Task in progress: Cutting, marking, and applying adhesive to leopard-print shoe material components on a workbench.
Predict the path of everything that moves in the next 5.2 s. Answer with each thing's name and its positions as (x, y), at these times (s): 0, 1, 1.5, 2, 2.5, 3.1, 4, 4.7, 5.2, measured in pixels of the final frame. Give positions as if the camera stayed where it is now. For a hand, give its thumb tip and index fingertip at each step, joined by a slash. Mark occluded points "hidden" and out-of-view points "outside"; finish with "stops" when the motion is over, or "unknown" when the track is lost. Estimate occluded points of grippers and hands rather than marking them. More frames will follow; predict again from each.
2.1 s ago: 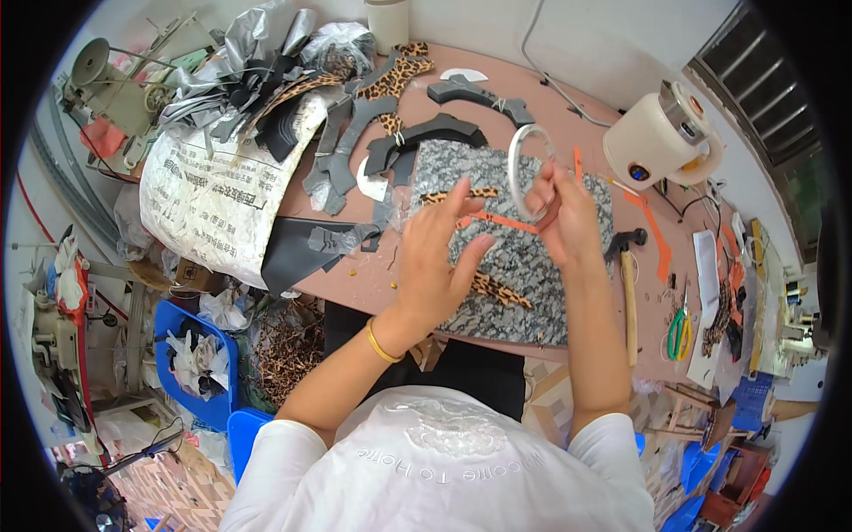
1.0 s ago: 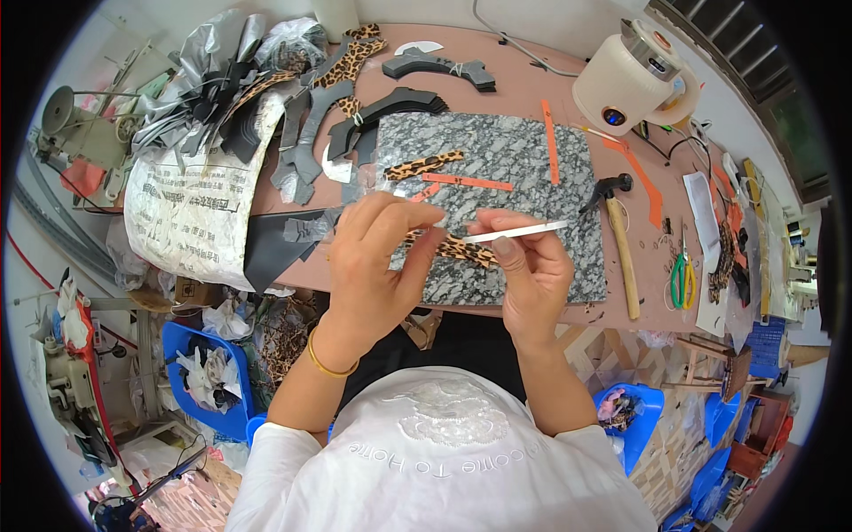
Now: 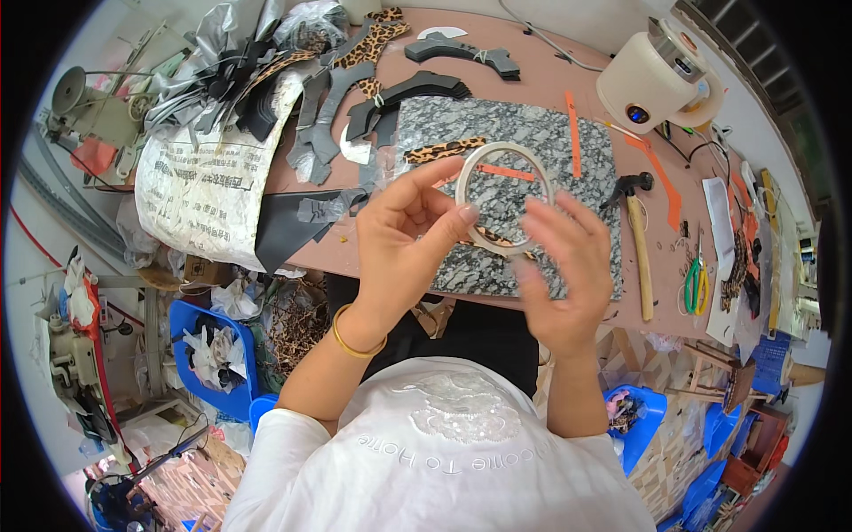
white tape roll: (505, 198) (464, 236) (648, 205) hidden hidden hidden hidden hidden hidden
glue bottle with red nozzle: hidden hidden (732, 128) hidden hidden (732, 252) (616, 199) (599, 186) (527, 163)
short leopard-print strip: hidden hidden hidden hidden hidden (456, 122) (446, 108) stops
left hand: (471, 214)/(459, 164) (452, 238)/(457, 225) (475, 262)/(485, 240) (499, 286)/(515, 265) (498, 257)/(509, 234) (427, 123)/(426, 120) (426, 117)/(421, 116) (410, 156)/(419, 144) (410, 166)/(430, 148)
right hand: (526, 256)/(525, 225) (472, 300)/(466, 276) (667, 208)/(654, 200) (686, 121)/(686, 111) (742, 132)/(740, 132) (748, 274)/(728, 241) (646, 198)/(643, 181) (617, 182)/(632, 165) (505, 167)/(551, 120)

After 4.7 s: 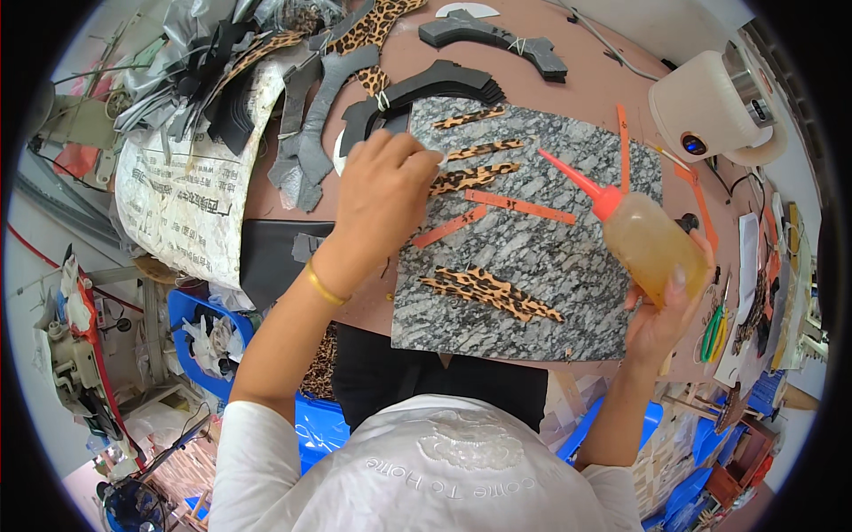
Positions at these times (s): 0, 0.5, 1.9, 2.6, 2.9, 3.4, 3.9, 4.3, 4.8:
glue bottle with red nozzle: (650, 243) (579, 217) (591, 217) (582, 215) (607, 214) (562, 175) (592, 173) (585, 179) (607, 175)
left hand: (427, 178)/(440, 165) (426, 188)/(454, 169) (433, 186)/(455, 168) (431, 187)/(451, 168) (429, 186)/(449, 168) (415, 154)/(435, 135) (419, 150)/(438, 132) (439, 168)/(440, 131) (437, 172)/(441, 131)
right hand: (679, 264)/(692, 230) (555, 229)/(627, 179) (574, 218)/(636, 186) (562, 218)/(622, 180) (594, 212)/(654, 186) (536, 167)/(594, 127) (561, 162)/(618, 130) (563, 166)/(615, 133) (580, 163)/(631, 138)

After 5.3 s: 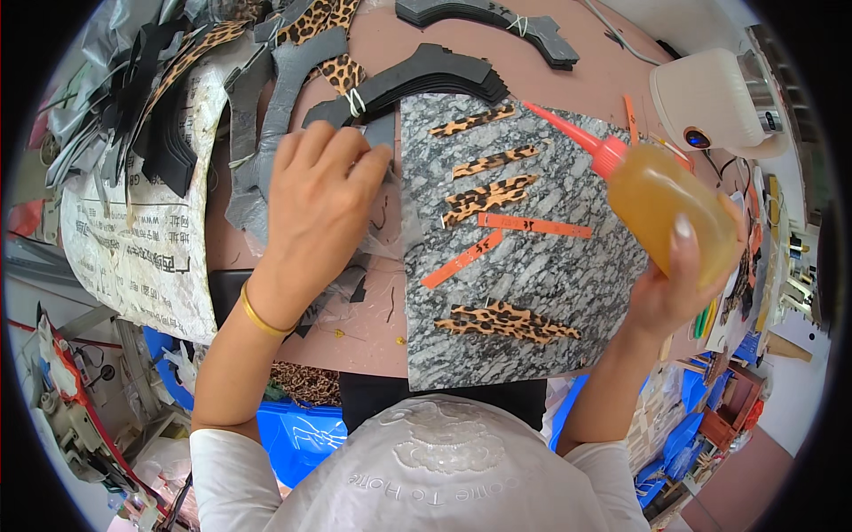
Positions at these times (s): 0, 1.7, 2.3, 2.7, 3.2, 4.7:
glue bottle with red nozzle: (667, 209) (612, 278) (588, 282) (634, 272) (677, 289) (652, 269)
short leopard-print strip: (490, 190) (493, 189) (490, 189) (519, 181) stops
short leopard-print strip: (482, 206) (482, 206) (482, 206) (491, 214) (558, 191) (558, 184)
left hand: (372, 178)/(391, 150) (432, 232)/(446, 214) (422, 233)/(442, 215) (421, 239)/(436, 214) (508, 225)/(524, 207) (501, 246)/(528, 226)
right hand: (680, 217)/(720, 193) (601, 283)/(674, 259) (593, 286)/(665, 262) (628, 283)/(691, 264) (697, 304)/(723, 277) (653, 275)/(702, 246)

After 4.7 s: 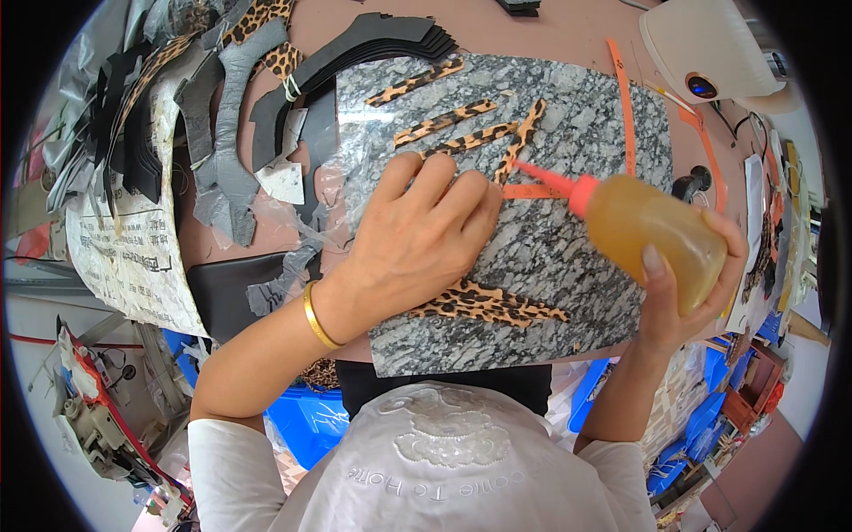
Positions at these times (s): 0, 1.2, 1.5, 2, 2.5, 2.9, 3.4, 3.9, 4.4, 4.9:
glue bottle with red nozzle: (650, 237) (668, 180) (664, 192) (692, 229) (694, 287) (704, 319) (691, 296) (679, 299) (669, 316) (636, 322)
long leopard-print strip: hidden hidden hidden hidden hidden (467, 316) (465, 313) (444, 317) (457, 333) (473, 294)
left hand: (464, 217)/(493, 192) (460, 222)/(496, 188) (460, 223)/(494, 192) (463, 215)/(471, 201) (484, 329)/(491, 315) (388, 306)/(391, 298) (412, 340)/(433, 322) (390, 319)/(389, 313) (382, 343)/(389, 335) (404, 335)/(413, 324)
right hand: (650, 244)/(713, 208) (675, 185)/(722, 159) (673, 199)/(716, 168) (732, 261)/(720, 213) (722, 313)/(710, 273) (719, 337)/(710, 296) (704, 311)/(682, 264) (697, 315)/(675, 268) (692, 323)/(676, 291) (681, 337)/(664, 293)

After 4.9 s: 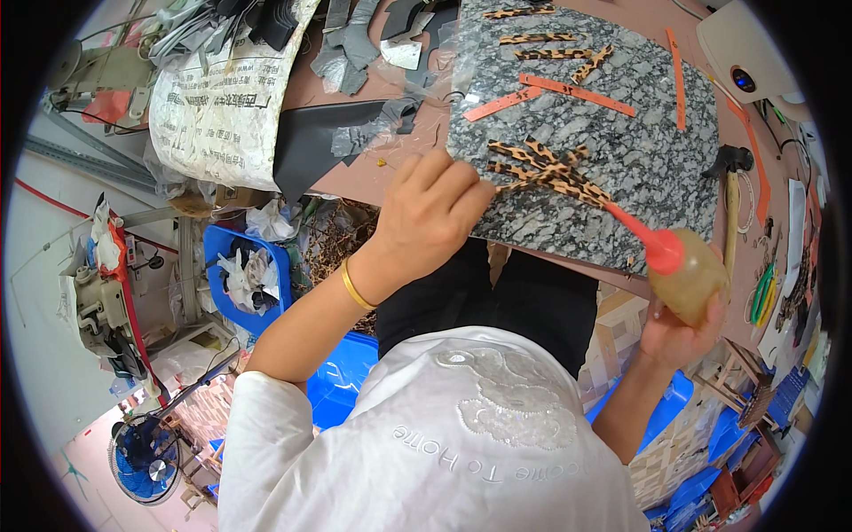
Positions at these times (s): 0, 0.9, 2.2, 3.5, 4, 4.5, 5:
glue bottle with red nozzle: (684, 274) (601, 285) (659, 292) (694, 302) (729, 333) (660, 340) (656, 338)
long leopard-print strip: (543, 173) (523, 192) (525, 192) (543, 198) stops
long leopard-print strip: (530, 176) (530, 176) (530, 176) (540, 168) (596, 225) (620, 237) (621, 236)
left hand: (470, 205)/(484, 189) (455, 222)/(485, 204) (453, 212)/(484, 202) (484, 162)/(489, 154) (539, 220)/(554, 227) (558, 238)/(560, 235) (560, 239)/(561, 235)
right hand: (726, 292)/(711, 252) (584, 306)/(657, 280) (655, 297)/(715, 295) (720, 339)/(741, 299) (736, 388)/(747, 333) (653, 361)/(702, 340) (642, 354)/(698, 344)

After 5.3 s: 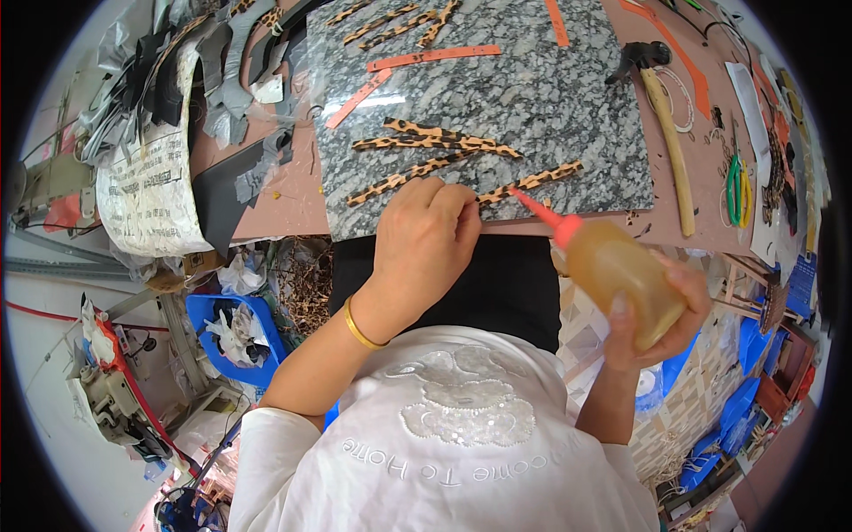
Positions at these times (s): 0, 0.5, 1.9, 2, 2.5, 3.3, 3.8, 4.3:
glue bottle with red nozzle: (620, 277) (618, 278) (694, 256) (692, 249) (689, 241) (606, 165) (600, 165) (607, 163)
long leopard-print strip: (410, 142) (410, 142) (410, 142) (420, 143) (416, 95) (513, 89) stops
left hand: (464, 208)/(466, 204) (463, 212)/(461, 208) (388, 163)/(388, 147) (364, 152)/(365, 141) (366, 126)/(368, 131) (436, 129)/(453, 103) (443, 135)/(458, 109) (440, 129)/(458, 109)
right hand: (602, 300)/(666, 271) (622, 296)/(687, 273) (726, 288)/(736, 251) (725, 281)/(731, 243) (728, 271)/(730, 229) (613, 177)/(672, 148) (589, 187)/(660, 155) (595, 185)/(660, 153)

